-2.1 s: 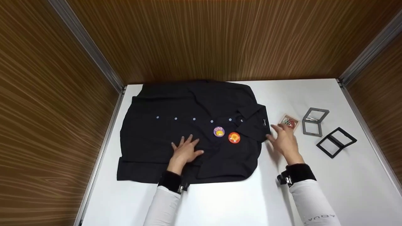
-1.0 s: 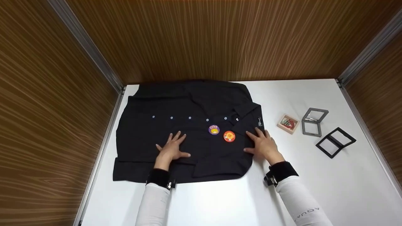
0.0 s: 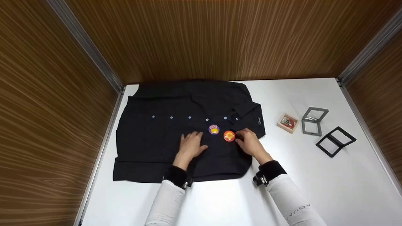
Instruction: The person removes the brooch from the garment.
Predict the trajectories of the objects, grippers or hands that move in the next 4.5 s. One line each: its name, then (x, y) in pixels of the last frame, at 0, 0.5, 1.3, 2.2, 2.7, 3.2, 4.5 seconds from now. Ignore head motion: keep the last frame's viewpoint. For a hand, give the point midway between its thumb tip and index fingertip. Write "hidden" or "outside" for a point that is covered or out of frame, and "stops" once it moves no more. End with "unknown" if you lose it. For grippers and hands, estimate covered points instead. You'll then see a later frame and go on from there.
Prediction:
round red-orange brooch: (229, 136) (229, 136) (227, 134) (227, 132) (224, 132) stops
left hand: (208, 138) (227, 140) (231, 137) (230, 132) (226, 132) stops
right hand: (240, 135) (239, 136) (237, 134) (237, 134) (234, 136) (232, 138) (231, 138)

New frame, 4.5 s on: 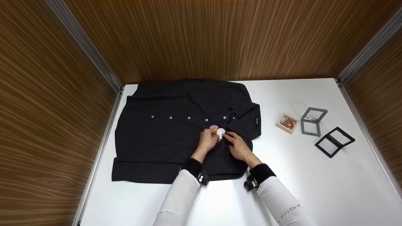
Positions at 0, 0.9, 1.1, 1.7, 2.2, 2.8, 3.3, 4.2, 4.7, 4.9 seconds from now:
round red-orange brooch: (221, 132) (221, 133) (222, 133) (223, 133) (222, 135) (219, 139) (222, 136) (230, 133) stops
right hand: (230, 138) (230, 139) (231, 139) (233, 140) (233, 140) (235, 141) (237, 140) (236, 132) stops

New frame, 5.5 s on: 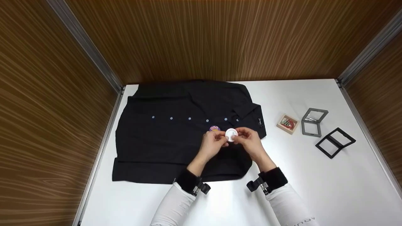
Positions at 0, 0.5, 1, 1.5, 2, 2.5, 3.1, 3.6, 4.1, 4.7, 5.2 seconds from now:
round red-orange brooch: (231, 134) (232, 135) (232, 135) (231, 136) (231, 136) (233, 137) (232, 141) (233, 141) (238, 144) (262, 139) (296, 127)
left hand: (232, 135) (232, 136) (232, 136) (232, 136) (232, 135) (233, 136) (232, 137) (233, 140) (234, 143) (224, 148) (219, 146)
right hand: (236, 133) (236, 134) (236, 134) (236, 134) (236, 135) (240, 131) (238, 138) (239, 139) (245, 140) (270, 136) (303, 126)

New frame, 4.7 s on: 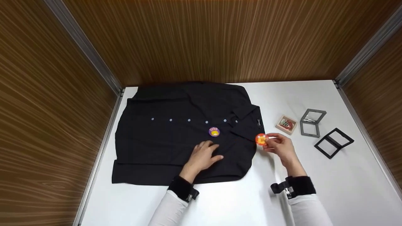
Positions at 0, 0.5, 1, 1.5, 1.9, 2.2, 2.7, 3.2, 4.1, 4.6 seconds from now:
round red-orange brooch: (261, 139) (295, 128) (310, 129) stops
right hand: (269, 136) (302, 127) (318, 127) (315, 127) (315, 128) (317, 128) (318, 131) (324, 116) (311, 111) (310, 122)

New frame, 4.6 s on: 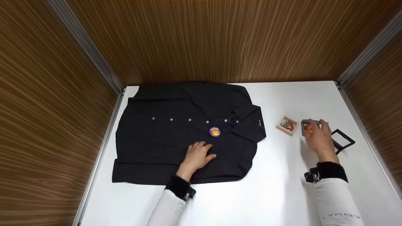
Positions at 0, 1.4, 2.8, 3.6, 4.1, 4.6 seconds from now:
left hand: (217, 148) (217, 148) (215, 148) (194, 142) (194, 144) (196, 146)
right hand: (311, 123) (307, 134) (303, 130) (249, 142) (248, 147) (252, 149)

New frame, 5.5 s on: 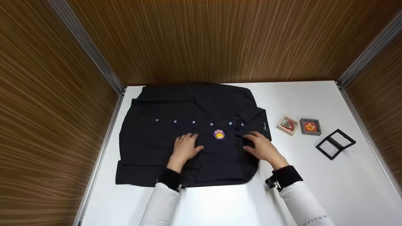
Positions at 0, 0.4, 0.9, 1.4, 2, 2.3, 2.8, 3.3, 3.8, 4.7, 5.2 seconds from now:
round purple and yellow brooch: (219, 134) (219, 134) (220, 133) (221, 131) (217, 129) (216, 129) (213, 129) stops
left hand: (204, 139) (218, 136) (222, 135) (222, 132) (218, 129) (217, 129) (214, 130) stops
right hand: (247, 140) (237, 134) (233, 134) (233, 135) (232, 135) (231, 135) (227, 131) (222, 130) (218, 134) unknown

